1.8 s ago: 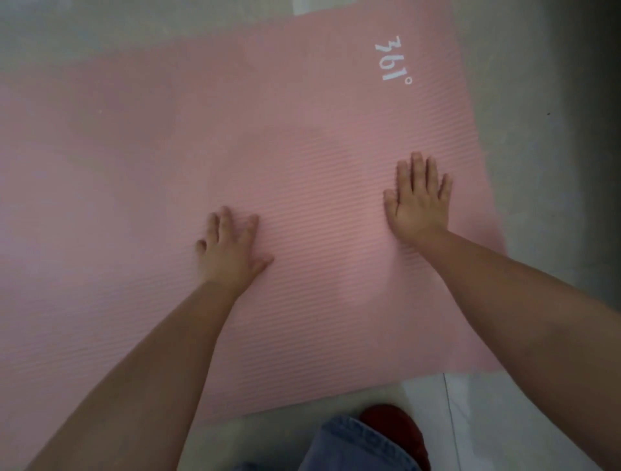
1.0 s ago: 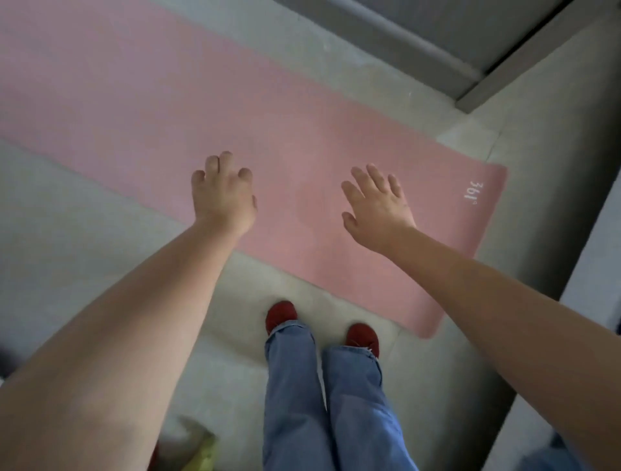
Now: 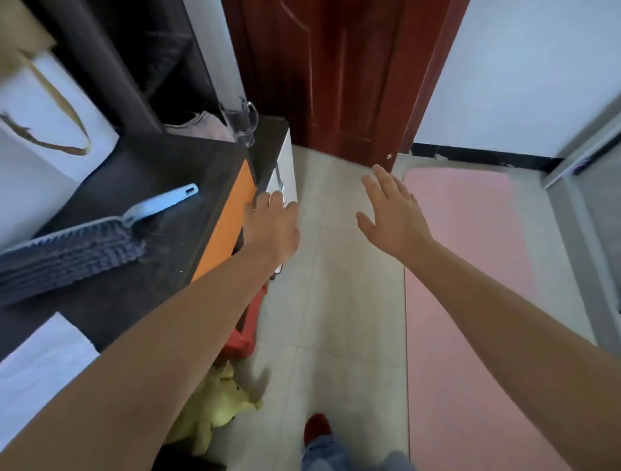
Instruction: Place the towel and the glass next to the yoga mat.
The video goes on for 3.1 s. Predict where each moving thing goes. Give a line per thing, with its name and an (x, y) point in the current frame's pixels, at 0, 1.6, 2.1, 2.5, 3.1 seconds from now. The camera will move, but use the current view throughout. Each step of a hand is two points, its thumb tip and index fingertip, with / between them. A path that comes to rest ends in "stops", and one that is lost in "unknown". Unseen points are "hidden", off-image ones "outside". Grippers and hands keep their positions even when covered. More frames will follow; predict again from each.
pink towel with striped edge: (204, 127) hidden hidden hidden (385, 21)
clear glass mug: (240, 122) (240, 122) (238, 123) (277, 111) (433, 73)
right hand: (359, 212)/(365, 174) (245, 111)/(237, 99) (248, 118)/(250, 113) (277, 106)/(279, 112) (425, 68)/(426, 76)

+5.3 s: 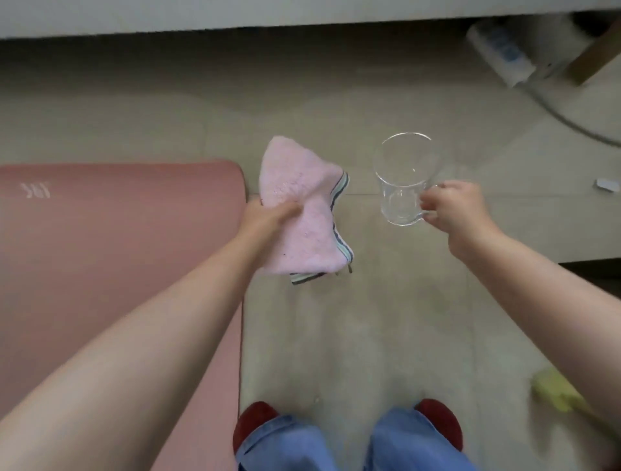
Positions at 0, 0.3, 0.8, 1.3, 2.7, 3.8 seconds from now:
pink towel with striped edge: (303, 212) (329, 220) (321, 233) (319, 223) stops
clear glass mug: (406, 180) (409, 196) (408, 212) (407, 215) (398, 236) hidden
left hand: (306, 205)/(296, 197) (317, 217)/(321, 216) (303, 226)/(270, 201) (317, 242)/(308, 215) (183, 342)/(167, 330) (158, 335)/(138, 336)
right hand: (418, 197)/(422, 194) (419, 201)/(423, 205) (419, 221)/(424, 230) (419, 232)/(421, 236) (248, 271)/(245, 259) (206, 280)/(193, 255)

